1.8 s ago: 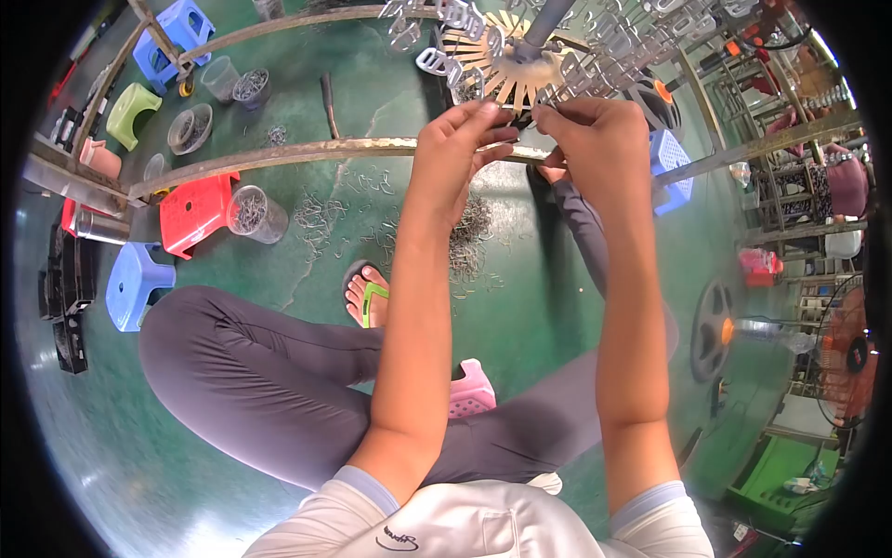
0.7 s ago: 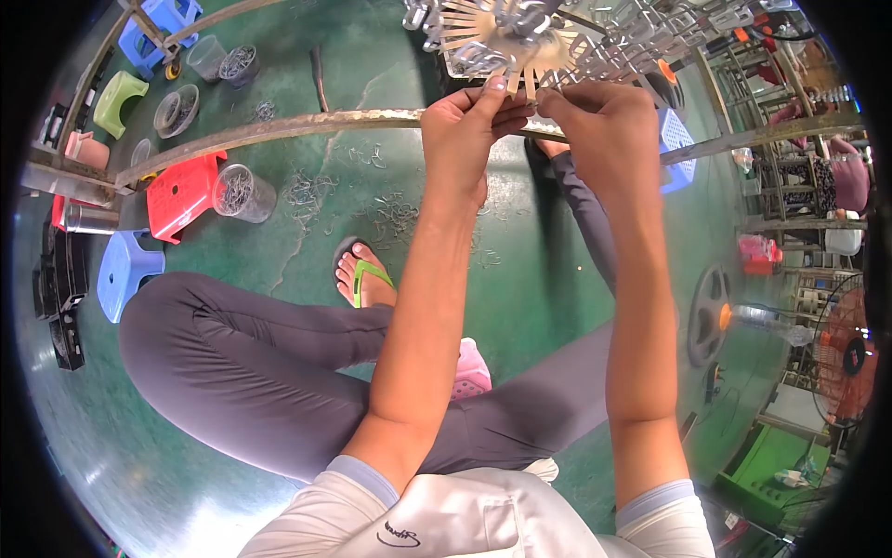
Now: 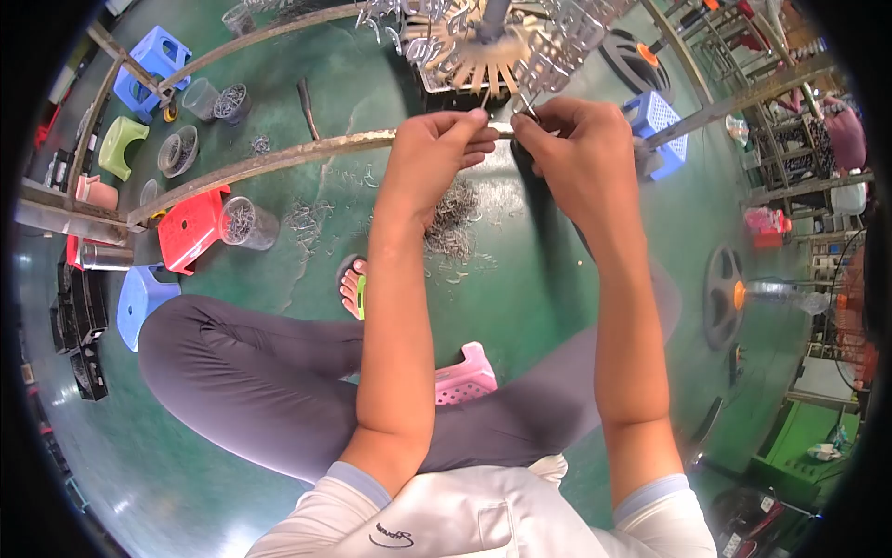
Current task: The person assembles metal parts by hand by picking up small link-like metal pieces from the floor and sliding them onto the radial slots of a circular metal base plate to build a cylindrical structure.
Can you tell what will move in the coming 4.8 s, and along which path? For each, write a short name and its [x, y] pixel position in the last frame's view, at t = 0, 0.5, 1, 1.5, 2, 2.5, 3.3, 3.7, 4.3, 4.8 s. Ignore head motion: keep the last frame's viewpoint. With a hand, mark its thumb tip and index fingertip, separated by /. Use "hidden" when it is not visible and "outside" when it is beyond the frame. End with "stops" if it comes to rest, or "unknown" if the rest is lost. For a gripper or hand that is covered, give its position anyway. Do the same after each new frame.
small silver metal link: [527, 103] [539, 139] [510, 135] [524, 128] [531, 129] [537, 129] [522, 126] [524, 120] [512, 112] [493, 110]
left hand: [482, 109]/[488, 123] [527, 156]/[526, 132] [508, 161]/[506, 148] [502, 134]/[494, 112] [518, 140]/[516, 121] [531, 131]/[526, 117] [513, 123]/[507, 107] [510, 119]/[511, 109] [499, 106]/[499, 94] [481, 105]/[478, 99]
right hand: [527, 120]/[534, 123] [536, 157]/[537, 150] [522, 155]/[523, 154] [524, 149]/[535, 153] [537, 150]/[540, 150] [536, 153]/[548, 151] [545, 138]/[553, 131] [553, 85]/[555, 90] [559, 96]/[562, 95] [497, 127]/[508, 121]

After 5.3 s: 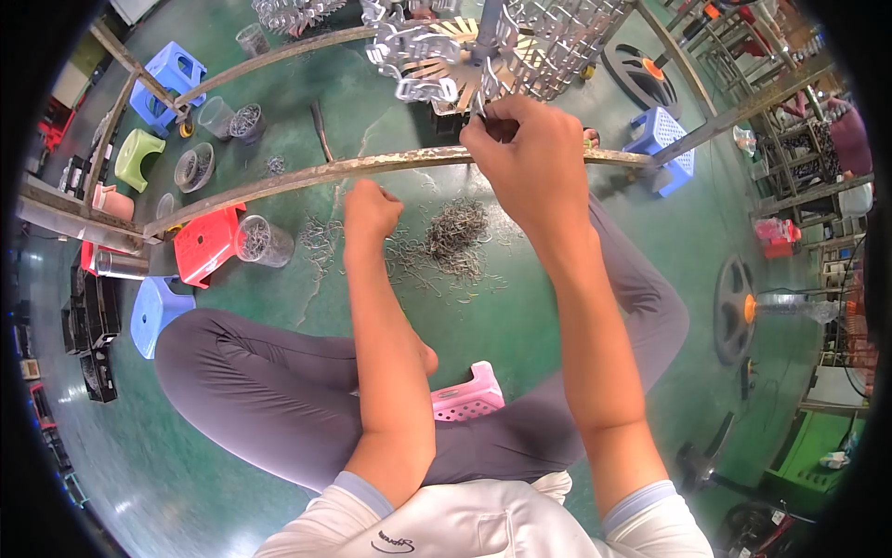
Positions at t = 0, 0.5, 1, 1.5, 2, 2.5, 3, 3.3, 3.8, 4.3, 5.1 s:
small silver metal link: [478, 109] [496, 103] [494, 103] [491, 104] [489, 104] [483, 111] [466, 116] [476, 112] [490, 100] [507, 95] [518, 107]
left hand: [397, 212]/[391, 209] [422, 182]/[403, 189] [489, 122]/[483, 112] [482, 122]/[475, 119] [489, 125]/[474, 113] [485, 127]/[475, 113] [440, 145]/[438, 134] [464, 133]/[465, 127] [483, 121]/[477, 117] [456, 93]/[474, 104] [476, 104]/[489, 110]
right hand: [476, 123]/[491, 126] [494, 113]/[514, 120] [485, 149]/[506, 147] [495, 279]/[499, 275] [486, 270]/[498, 268] [500, 163]/[505, 143] [471, 136]/[476, 125] [481, 127]/[485, 115] [491, 97]/[501, 99] [514, 96]/[523, 103] [521, 111]/[535, 111]

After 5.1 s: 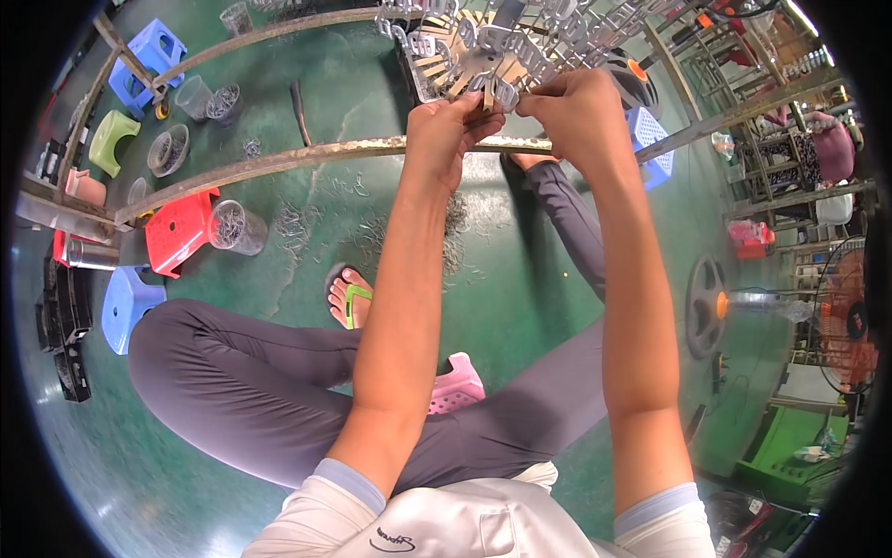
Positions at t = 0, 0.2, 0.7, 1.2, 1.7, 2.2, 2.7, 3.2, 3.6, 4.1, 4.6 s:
circular slotted metal rack with hanging links: [488, 56] [487, 43] [486, 44] [474, 41] [474, 70] stops
small silver metal link: hidden hidden hidden [493, 101] [500, 166] [517, 151] [462, 137] [460, 135] [468, 142] [456, 136] [478, 133]
left hand: [474, 91]/[485, 98] [473, 94]/[486, 100] [474, 103]/[485, 100] [462, 99]/[473, 96] [501, 151]/[487, 159] [517, 139]/[508, 131] [465, 138]/[446, 119] [467, 140]/[453, 123] [477, 142]/[459, 125] [462, 139]/[446, 125] [474, 149]/[467, 137]
right hand: [522, 101]/[535, 103] [525, 97]/[535, 107] [432, 103]/[468, 103] [471, 105]/[484, 96] [518, 130]/[525, 117] [504, 151]/[508, 133] [388, 287]/[391, 285] [397, 298]/[397, 293] [410, 294]/[417, 287] [398, 282]/[408, 277] [487, 187]/[504, 179]

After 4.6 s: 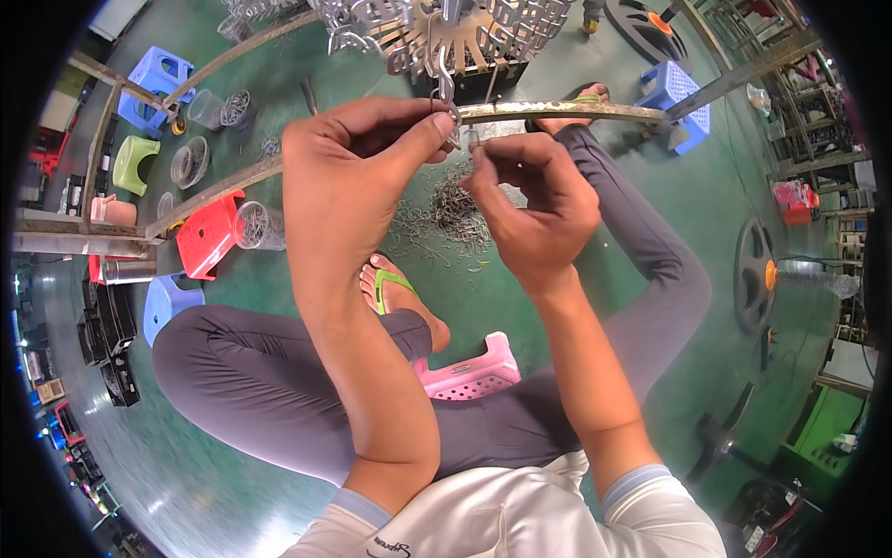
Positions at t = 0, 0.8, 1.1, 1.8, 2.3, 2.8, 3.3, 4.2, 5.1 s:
circular slotted metal rack with hanging links: [457, 28] [457, 28] [457, 28] [415, 14] outside stops
small silver metal link: [447, 100] [477, 91] [481, 67] [482, 55] hidden hidden hidden hidden hidden
left hand: [443, 120]/[438, 108] [462, 119]/[456, 114] [480, 112]/[469, 105] [441, 79]/[457, 70] [484, 131]/[498, 128] [490, 146]/[491, 151] [467, 163]/[473, 154] [461, 112]/[454, 98] [476, 132]/[475, 111]
right hand: [476, 159]/[493, 148] [483, 112]/[492, 88] [482, 82]/[501, 85] [485, 60]/[495, 70] [495, 131]/[509, 138] [510, 135]/[521, 151] [495, 140]/[514, 144] [490, 128]/[510, 141] [505, 151]/[509, 144]

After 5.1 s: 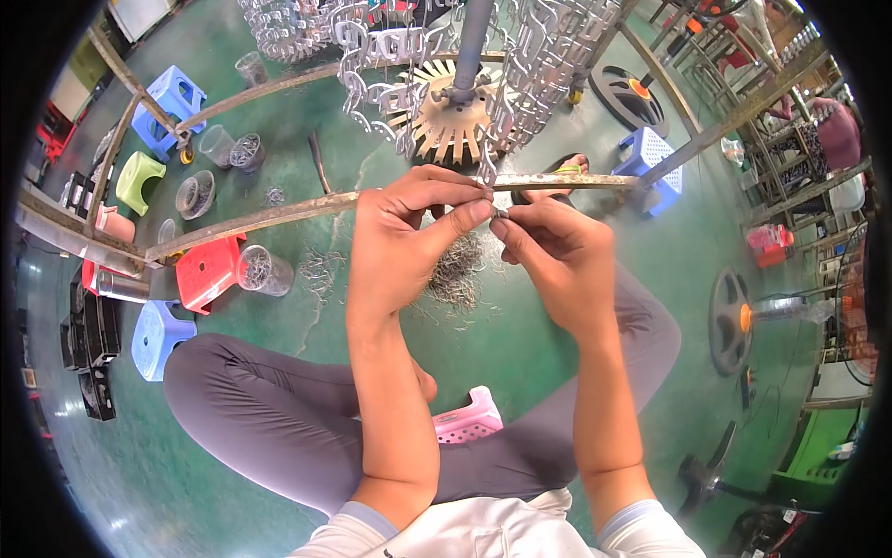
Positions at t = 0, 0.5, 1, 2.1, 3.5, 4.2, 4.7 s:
small silver metal link: [491, 195] [502, 191] [502, 197] [497, 188] [464, 147] [478, 154] [462, 158]
left hand: [483, 214]/[482, 197] [489, 211]/[484, 200] [497, 204]/[491, 190] [490, 186]/[489, 169] [470, 162]/[465, 163] [476, 160]/[471, 154] [461, 164]/[453, 154]
right hand: [502, 228]/[505, 222] [507, 223]/[510, 216] [501, 227]/[507, 223] [515, 169]/[520, 169] [469, 178]/[476, 172] [499, 269]/[502, 268] [492, 280]/[497, 275]

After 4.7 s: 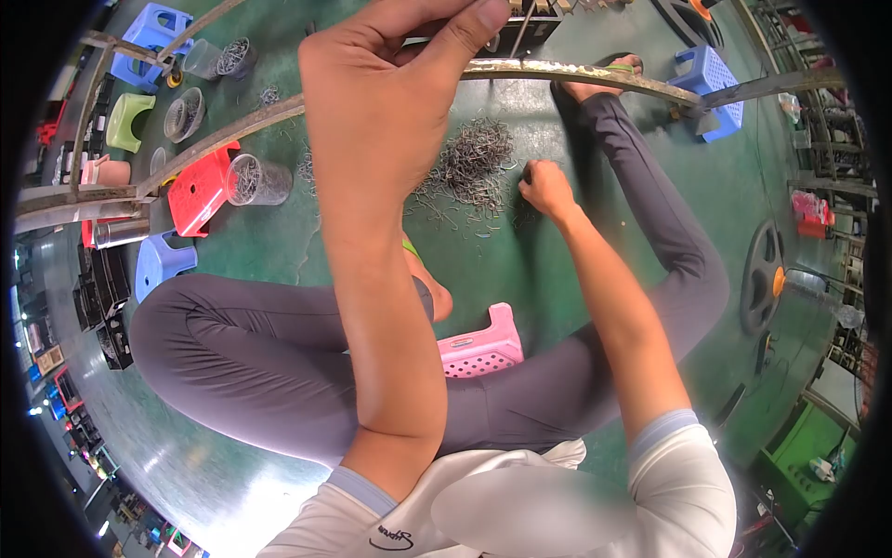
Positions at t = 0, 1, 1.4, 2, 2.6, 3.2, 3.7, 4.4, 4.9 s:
small silver metal link: [490, 2] [431, 16] [452, 19] [450, 10] [460, 8] [494, 37] [525, 15] outside outside
left hand: [489, 14]/[475, 1] [428, 23]/[416, 17] [454, 33]/[436, 22] [446, 39]/[436, 31] [459, 45]/[446, 27] [467, 62]/[468, 40] [508, 60]/[501, 48] [464, 6]/[466, 15] outside/[500, 11]
right hand: [523, 182]/[530, 177] [456, 219]/[457, 216] [470, 211]/[473, 206] [456, 215]/[463, 209] [498, 103]/[515, 72] [501, 62]/[501, 44] [521, 33]/[535, 34] outside outside/[564, 0]

